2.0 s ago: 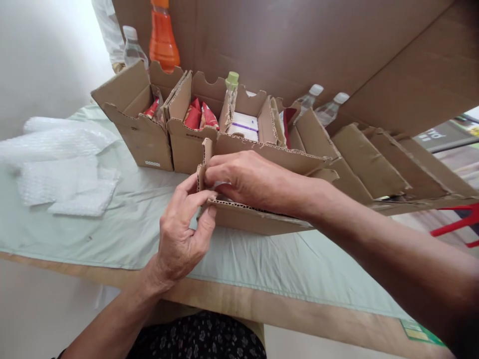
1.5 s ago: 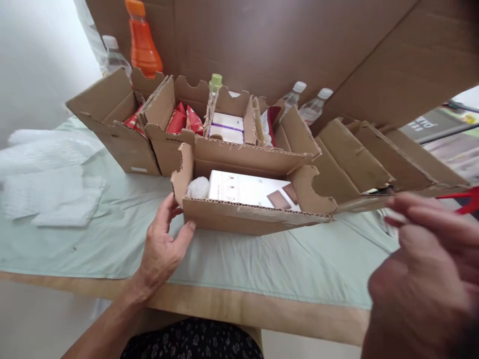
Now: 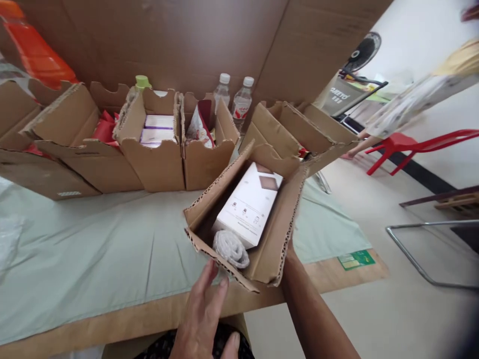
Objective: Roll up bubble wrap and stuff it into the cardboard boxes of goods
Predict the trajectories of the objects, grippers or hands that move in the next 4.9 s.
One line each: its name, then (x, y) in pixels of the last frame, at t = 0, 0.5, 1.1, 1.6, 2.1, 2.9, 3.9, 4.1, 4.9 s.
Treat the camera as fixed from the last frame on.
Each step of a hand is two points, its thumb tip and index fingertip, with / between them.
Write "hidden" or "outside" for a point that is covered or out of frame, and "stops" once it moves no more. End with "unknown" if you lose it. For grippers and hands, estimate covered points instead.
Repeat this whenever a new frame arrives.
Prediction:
cardboard box holding a white carton: (245, 219) (264, 204) (278, 191) (262, 158) (260, 156) (260, 152) (257, 147) stops
left hand: (220, 320)/(225, 278) (240, 319)/(256, 276) (269, 295)/(288, 257) (254, 225)/(262, 203) (253, 226)/(260, 204) (255, 223)/(259, 198) (254, 221)/(258, 198) (252, 228)/(258, 207) (233, 211)/(241, 206)

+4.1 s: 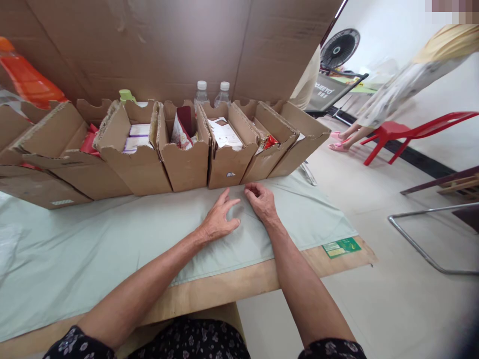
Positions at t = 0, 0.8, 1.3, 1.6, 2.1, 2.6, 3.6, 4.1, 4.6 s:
left hand: (236, 222)/(241, 202) (217, 207)/(225, 202) (217, 207)/(225, 203) (218, 208)/(226, 203) (217, 208)/(226, 204) (217, 208)/(225, 204) (218, 209)/(226, 204) (200, 220)/(209, 214) (173, 233)/(182, 226)
right hand: (246, 189)/(243, 188) (233, 175)/(233, 183) (234, 173)/(236, 184) (235, 170)/(235, 182) (231, 173)/(232, 183) (234, 168)/(232, 182) (232, 169)/(230, 185) (232, 180)/(234, 193) (200, 170)/(196, 163)

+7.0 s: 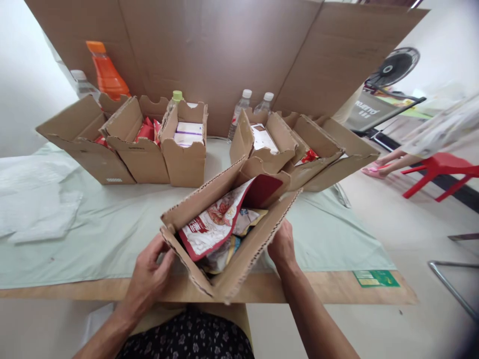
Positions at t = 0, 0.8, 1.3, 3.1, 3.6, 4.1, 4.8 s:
cardboard box holding snack pouches: (228, 227) (237, 185) (244, 182) stops
bubble wrap sheet: (28, 207) (28, 207) (28, 207) outside (144, 249) (163, 244) (171, 257)
left hand: (179, 247)/(180, 247) (185, 200)/(193, 187) (192, 206)/(196, 186) outside (149, 247)/(148, 253) (162, 252)/(156, 260) (130, 249)/(128, 241)
right hand: (271, 213)/(258, 208) (260, 214)/(259, 210) (264, 214)/(265, 213) unknown

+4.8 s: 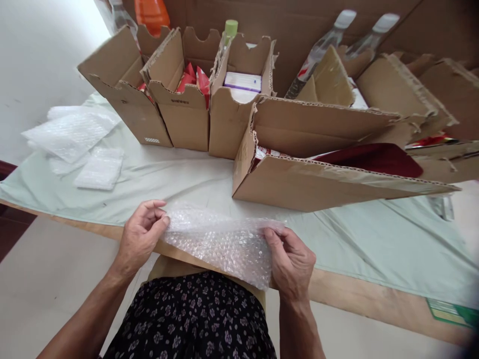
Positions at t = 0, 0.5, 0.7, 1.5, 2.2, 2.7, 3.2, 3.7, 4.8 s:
bubble wrap sheet: (221, 242) (236, 249) (233, 251) (233, 241) (232, 239) (225, 237) (226, 240) (226, 241) (220, 244)
left hand: (169, 215)/(166, 206) (191, 232)/(199, 227) (187, 226)/(189, 229) (208, 230)/(217, 219) (217, 242)/(224, 220) (226, 252)/(233, 229) (206, 238)/(213, 220) (192, 235)/(197, 216) (177, 248)/(187, 231)
right hand: (266, 229)/(261, 228) (271, 232)/(265, 234) (273, 233)/(266, 234) (267, 239)/(266, 228) (246, 239)/(248, 221) (237, 234)/(228, 222) (240, 239)/(237, 226) (257, 242)/(253, 229) (245, 263)/(239, 253)

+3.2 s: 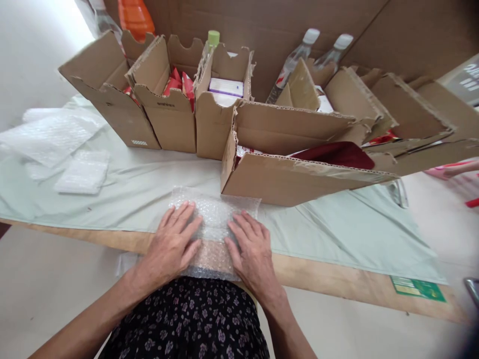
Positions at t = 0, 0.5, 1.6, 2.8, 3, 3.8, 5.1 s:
bubble wrap sheet: (213, 233) (213, 234) (209, 232) (211, 232) (211, 229) (210, 234) (195, 211)
left hand: (196, 236)/(202, 218) (183, 234)/(187, 215) (167, 249)/(177, 230) (167, 235)/(168, 237) (171, 216)/(170, 220) (172, 212)/(168, 209) (190, 254)/(198, 231)
right hand: (229, 235)/(225, 223) (245, 236)/(241, 225) (234, 257)/(228, 249) (256, 242)/(253, 246) (250, 226)/(250, 230) (246, 232)/(246, 220) (213, 237)/(203, 239)

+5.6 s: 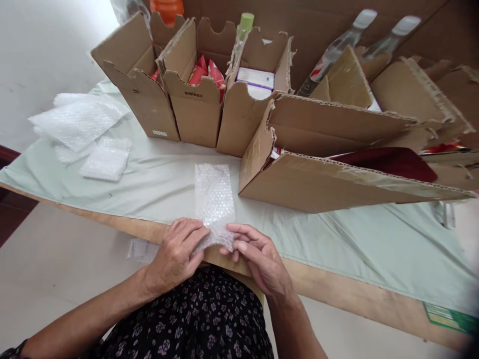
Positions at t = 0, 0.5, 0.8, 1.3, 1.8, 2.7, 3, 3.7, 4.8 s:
bubble wrap sheet: (215, 205) (216, 203) (215, 202) (216, 203) (217, 204) (218, 206) (217, 204) (217, 210) (213, 221)
left hand: (200, 240)/(211, 232) (201, 234)/(208, 229) (197, 227)/(202, 226) (197, 221)/(197, 228) (197, 220)/(200, 223) (201, 220)/(204, 214) (203, 224)/(208, 213) (201, 216)/(204, 208) (218, 229)/(222, 216)
right hand: (235, 240)/(226, 229) (226, 238)/(221, 226) (228, 226)/(223, 223) (225, 224)/(220, 227) (235, 234)/(231, 228) (233, 224)/(233, 214) (225, 232)/(221, 222) (236, 227)/(231, 218) (230, 235)/(226, 229)

